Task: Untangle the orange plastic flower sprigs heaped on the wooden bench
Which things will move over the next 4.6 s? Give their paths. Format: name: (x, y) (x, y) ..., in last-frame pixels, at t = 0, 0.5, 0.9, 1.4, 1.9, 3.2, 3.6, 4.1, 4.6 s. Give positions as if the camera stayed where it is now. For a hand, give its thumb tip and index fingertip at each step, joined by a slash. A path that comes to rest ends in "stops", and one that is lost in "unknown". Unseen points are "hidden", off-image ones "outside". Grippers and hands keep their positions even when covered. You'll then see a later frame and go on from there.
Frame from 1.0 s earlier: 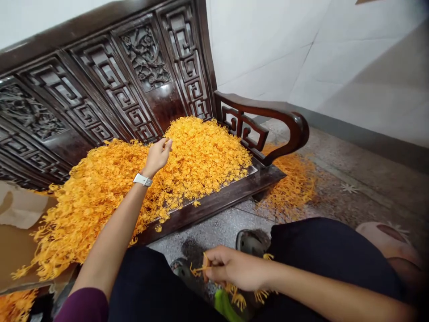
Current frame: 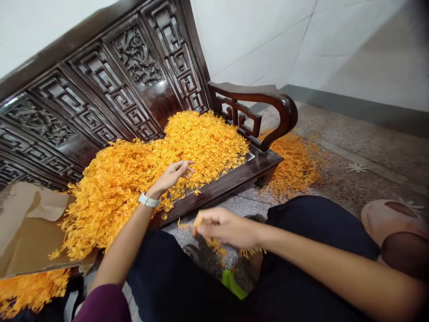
orange plastic flower sprig: (216, 243) (202, 182) (188, 180) (189, 180) (189, 178) (170, 182) (148, 186) (155, 181) (162, 182)
left hand: (188, 163)/(194, 164) (198, 176)/(201, 173) (178, 170)/(178, 168) (175, 171)/(175, 173) (180, 173)/(182, 178) (163, 169)/(163, 179) (134, 171)/(135, 178) (146, 173)/(148, 178) (154, 173)/(156, 178)
right hand: (194, 228)/(195, 233) (195, 153)/(196, 157) (186, 174)/(190, 171) (194, 169)/(189, 166) (206, 157)/(196, 160) (170, 181)/(173, 184) (166, 243)/(172, 244) (178, 151)/(180, 158) (158, 181)/(169, 180)

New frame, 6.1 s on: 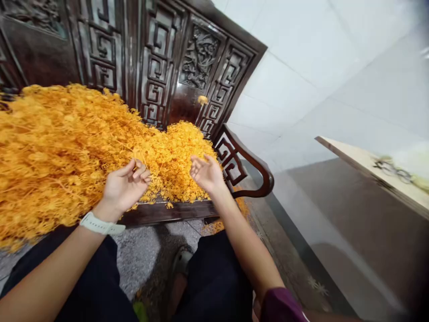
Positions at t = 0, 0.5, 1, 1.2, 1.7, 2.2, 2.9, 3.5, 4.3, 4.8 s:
orange plastic flower sprig: (149, 182) (163, 182) (125, 194) (146, 193) (183, 195) (187, 176) (163, 162) (171, 176) (166, 189) (181, 188)
left hand: (137, 162)/(138, 165) (159, 171)/(154, 174) (112, 162)/(115, 170) (139, 183)/(141, 190) (191, 197)/(188, 195) (187, 175)/(183, 183) (143, 141)/(138, 157) (168, 162)/(162, 166) (171, 182)/(169, 186) (174, 171)/(163, 175)
right hand: (201, 158)/(193, 163) (165, 190)/(168, 204) (172, 168)/(167, 170) (173, 178)/(170, 185) (197, 167)/(197, 172) (206, 156)/(204, 163) (218, 164)/(217, 167) (195, 164)/(193, 168) (212, 157)/(211, 156) (179, 178)/(186, 186)

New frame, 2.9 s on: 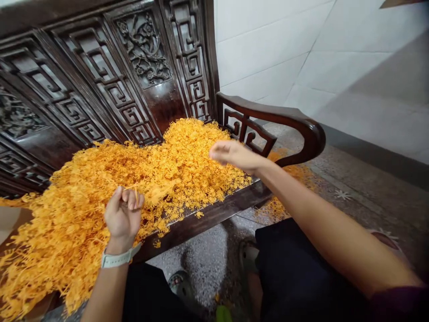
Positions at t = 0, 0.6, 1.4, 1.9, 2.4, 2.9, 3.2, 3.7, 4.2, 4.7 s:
orange plastic flower sprig: (153, 193) (170, 202) (169, 218) (185, 210) (173, 207) (178, 211) (178, 206) (119, 204) (150, 207) (172, 207)
left hand: (119, 188)/(122, 206) (156, 191)/(155, 196) (172, 208)/(172, 213) (166, 198)/(158, 207) (175, 200)/(158, 201) (173, 195)/(162, 195) (166, 190)/(159, 191) (112, 184)/(117, 187) (146, 184)/(143, 186) (180, 197)/(164, 187)
right hand: (213, 161)/(215, 164) (188, 175)/(188, 180) (198, 161)/(200, 157) (180, 198)/(192, 202) (181, 190)/(186, 185) (175, 197)/(188, 198) (200, 200)/(210, 196) (215, 188)/(218, 188) (201, 149)/(193, 161) (180, 197)/(184, 199)

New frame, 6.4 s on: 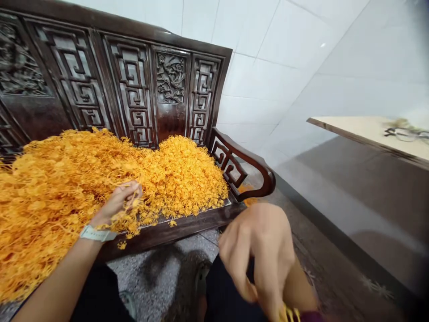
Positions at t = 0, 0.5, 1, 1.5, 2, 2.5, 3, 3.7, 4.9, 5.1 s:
orange plastic flower sprig: (152, 214) (141, 211) (158, 209) (161, 211) (146, 222) (151, 214) (154, 222) (159, 242) (166, 226) (170, 222)
right hand: (334, 314)/(301, 300) (185, 178)/(184, 177) (186, 182)/(186, 178) (191, 184)/(199, 188) (204, 185)/(206, 183) (197, 163)/(195, 161) (177, 185)/(179, 176) (216, 158)/(220, 166) (183, 177)/(187, 189) (191, 169)/(193, 182)

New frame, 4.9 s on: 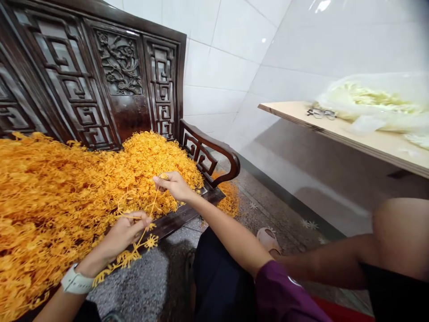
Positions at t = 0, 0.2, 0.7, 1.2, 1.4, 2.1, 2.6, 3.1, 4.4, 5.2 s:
orange plastic flower sprig: (141, 234) (145, 229) (147, 262) (123, 220) (128, 215) (99, 224) (129, 212) (133, 215) (77, 226) (129, 207)
small orange plastic floret: hidden hidden (198, 153) (163, 152) (118, 138) hidden hidden hidden hidden hidden
left hand: (153, 216)/(142, 229) (155, 211)/(146, 226) (160, 231)/(153, 249) (119, 193)/(123, 200) (121, 191)/(125, 198) (104, 197)/(98, 198) (122, 190)/(122, 198) (129, 198)/(125, 203) (63, 186)/(62, 195) (125, 191)/(120, 196)
right hand: (152, 177)/(159, 189) (159, 167)/(164, 180) (186, 149)/(189, 160) (165, 182)/(157, 197) (148, 163)/(146, 172) (145, 295)/(153, 294) (150, 173)/(149, 178) (129, 205)/(130, 200) outside unknown

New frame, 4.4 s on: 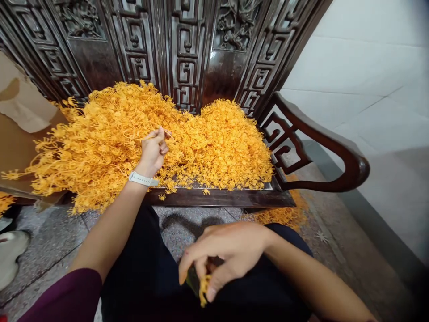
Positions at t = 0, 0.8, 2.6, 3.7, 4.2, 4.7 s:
orange plastic flower sprig: (168, 161) (207, 163) (181, 157) (190, 167) (179, 163) (184, 160)
left hand: (167, 126)/(164, 133) (210, 148)/(202, 151) (181, 124)/(178, 132) (190, 136)/(185, 140) (182, 138)/(176, 139) (190, 135)/(184, 139)

